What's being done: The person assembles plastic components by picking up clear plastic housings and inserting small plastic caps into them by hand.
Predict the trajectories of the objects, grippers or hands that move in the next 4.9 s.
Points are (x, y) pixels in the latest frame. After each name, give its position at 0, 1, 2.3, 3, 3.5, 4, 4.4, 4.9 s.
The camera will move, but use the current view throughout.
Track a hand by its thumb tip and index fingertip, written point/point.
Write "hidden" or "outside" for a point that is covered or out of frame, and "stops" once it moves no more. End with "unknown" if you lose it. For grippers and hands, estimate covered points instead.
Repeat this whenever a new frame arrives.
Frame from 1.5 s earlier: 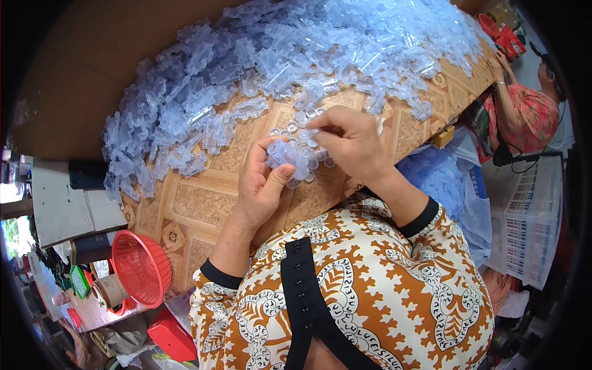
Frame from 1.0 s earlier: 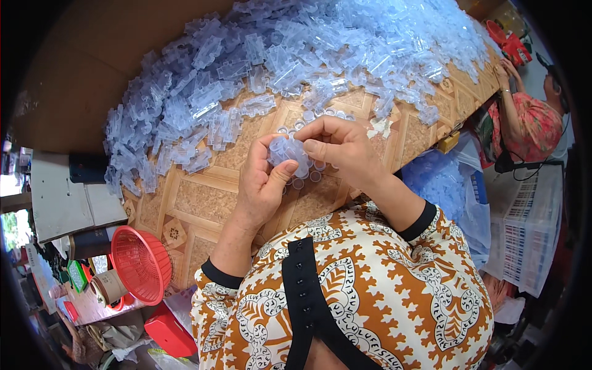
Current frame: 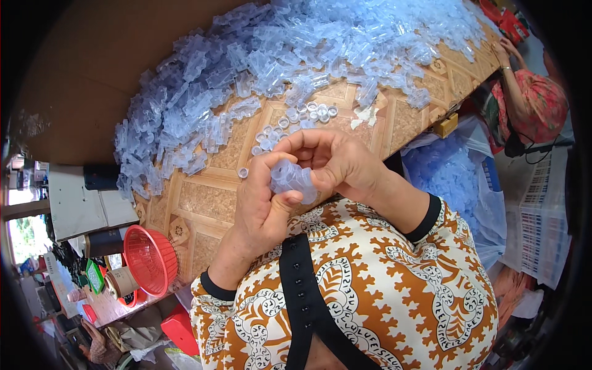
clear plastic housing half: hidden hidden (229, 114) (217, 126) (227, 124) (219, 132) (226, 120) (229, 119)
left hand: (298, 185)/(289, 160) (223, 235)/(206, 215) (236, 130)/(216, 103) (245, 135)/(207, 108) (248, 140)/(214, 110) (240, 136)/(210, 114) (241, 130)/(217, 109) (245, 130)/(223, 104)
right hand: (318, 185)/(276, 151) (282, 178)/(270, 169) (240, 113)/(230, 108) (238, 105)/(233, 103) (238, 109)/(223, 93) (252, 101)/(239, 89) (264, 94)/(250, 85) (262, 101)/(259, 90)

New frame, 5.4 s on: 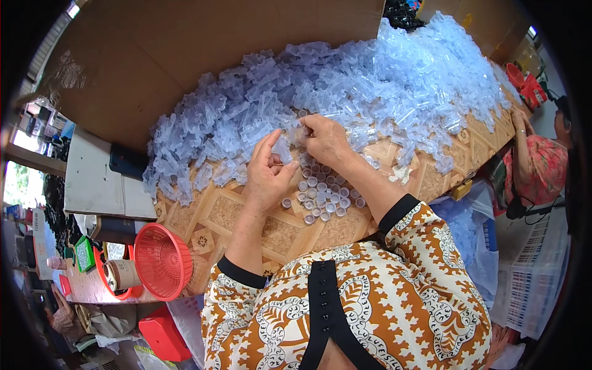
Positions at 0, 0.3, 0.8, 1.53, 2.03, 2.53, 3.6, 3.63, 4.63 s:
clear plastic housing half: (282, 150) (284, 150) (272, 150) (272, 149) (274, 148) (273, 150) (290, 149) (290, 149) (297, 151)
left hand: (294, 165)/(278, 133) (294, 165)/(278, 131) (285, 160)/(262, 133) (287, 158)/(263, 130) (286, 159)/(265, 133) (284, 159)/(262, 132) (299, 166)/(284, 131) stops
right hand: (304, 136)/(301, 119) (297, 141)/(291, 121) (302, 143)/(292, 127) (288, 121)/(275, 107) (308, 116)/(298, 107) (299, 127)/(291, 114) (301, 164)/(291, 125) (300, 164)/(290, 126) (304, 177)/(300, 126)

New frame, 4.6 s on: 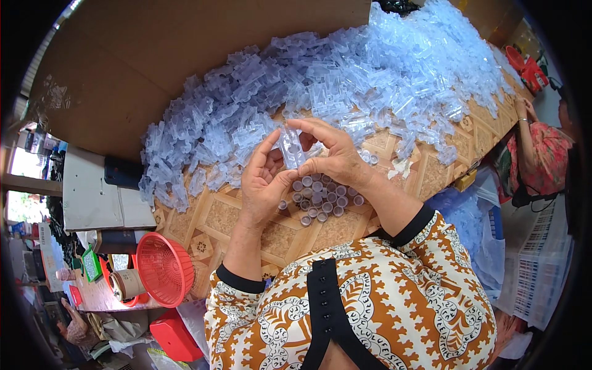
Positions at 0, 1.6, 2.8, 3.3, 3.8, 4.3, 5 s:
clear plastic housing half: (290, 149) (287, 158) (291, 158) stops
clear plastic housing half: (294, 148) (290, 157) (294, 157) (294, 161) stops
left hand: (296, 170)/(278, 131) (290, 182)/(276, 144) (294, 185)/(280, 145) (293, 185)/(281, 147) (293, 184)/(280, 146) (292, 184)/(281, 149) (290, 178)/(284, 148)
right hand: (298, 176)/(290, 123) (293, 184)/(284, 131) (296, 185)/(288, 130) (297, 185)/(287, 135) (297, 186)/(289, 135) (295, 190)/(284, 142) (296, 171)/(291, 138)

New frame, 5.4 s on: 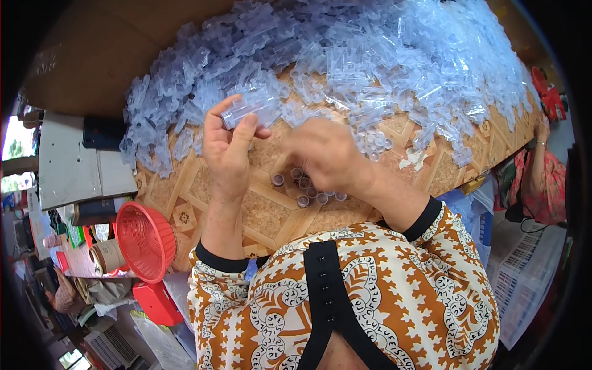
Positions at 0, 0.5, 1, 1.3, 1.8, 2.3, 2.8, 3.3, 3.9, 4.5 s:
clear plastic housing half: (248, 110) (267, 122) (279, 137) (288, 161) (295, 179) (313, 193) (315, 183) (268, 185) (250, 214) hidden
clear plastic housing half: (250, 113) (268, 125) (280, 139) (289, 163) (296, 181) (314, 195) (316, 185) (270, 187) (251, 216) hidden
small round plastic cap: (278, 179) (281, 167) (286, 154) (288, 146) (290, 168) hidden hidden hidden hidden hidden
left hand: (251, 118)/(241, 97) (271, 133)/(257, 110) (280, 144)/(273, 121) (293, 167)/(278, 142) (298, 184)/(280, 157) (319, 198)/(314, 176) (327, 181)/(324, 156) (272, 191)/(263, 170) (246, 217)/(242, 198) (231, 275)/(225, 258)
right hand: (297, 158)/(285, 147) (286, 189)/(281, 180) (299, 141)/(289, 132) (294, 144)/(283, 139) (299, 168)/(291, 157) (317, 196)/(294, 173) (324, 179)/(304, 156) (337, 119)/(329, 107) (333, 91)/(326, 84) (312, 125)/(304, 123)

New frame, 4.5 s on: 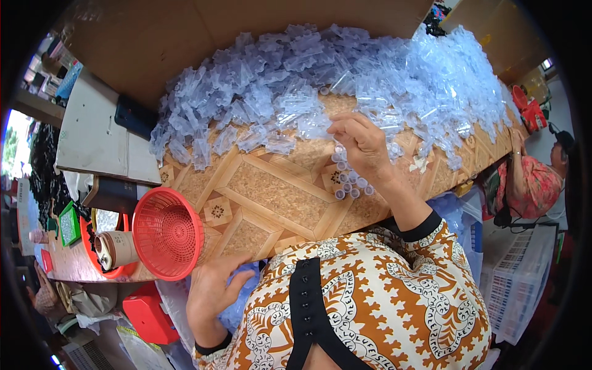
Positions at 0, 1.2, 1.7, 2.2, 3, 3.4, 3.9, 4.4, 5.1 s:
clear plastic housing half: hidden (402, 144) (385, 138) (378, 137) (378, 143) (369, 154) (366, 155) stops
clear plastic housing half: hidden hidden hidden (372, 142) (362, 147) (365, 155) (362, 156) stops
left hand: (249, 274)/(244, 257) (332, 117)/(314, 95) (285, 128)/(280, 115) (375, 158)/(367, 129) (372, 168)/(349, 129) (370, 180)/(350, 135) (365, 180)/(349, 136) (361, 180)/(350, 140) (357, 183)/(353, 143)
right hand: (339, 134)/(334, 130) (416, 159)/(390, 125) (396, 154)/(371, 124) (380, 165)/(372, 116) (385, 172)/(369, 120) (371, 183)/(365, 127) (369, 184)/(364, 130) (370, 184)/(365, 131) (374, 192)/(361, 135)

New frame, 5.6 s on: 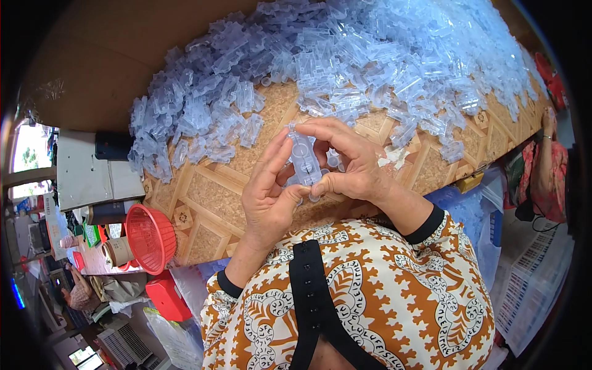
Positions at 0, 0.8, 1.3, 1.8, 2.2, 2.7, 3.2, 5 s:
clear plastic housing half: (306, 159) (308, 162) (307, 160) (285, 169) (303, 175) (308, 191) (303, 198) (281, 212)
clear plastic housing half: (302, 161) (303, 162) (304, 159) (284, 166) (302, 172) (308, 189) (303, 195) (278, 212)
left hand: (302, 184)/(291, 141) (304, 185)/(295, 145) (317, 191)/(295, 136) (288, 184)/(276, 159) (302, 187)/(289, 160) (296, 193)/(296, 167) (290, 196)/(292, 174) (255, 166)/(282, 187)
right hand: (312, 194)/(301, 130) (311, 204)/(296, 135) (304, 185)/(299, 130) (349, 144)/(339, 134) (370, 139)/(366, 135) (324, 177)/(314, 171) (314, 185)/(300, 177) (287, 217)/(297, 222)

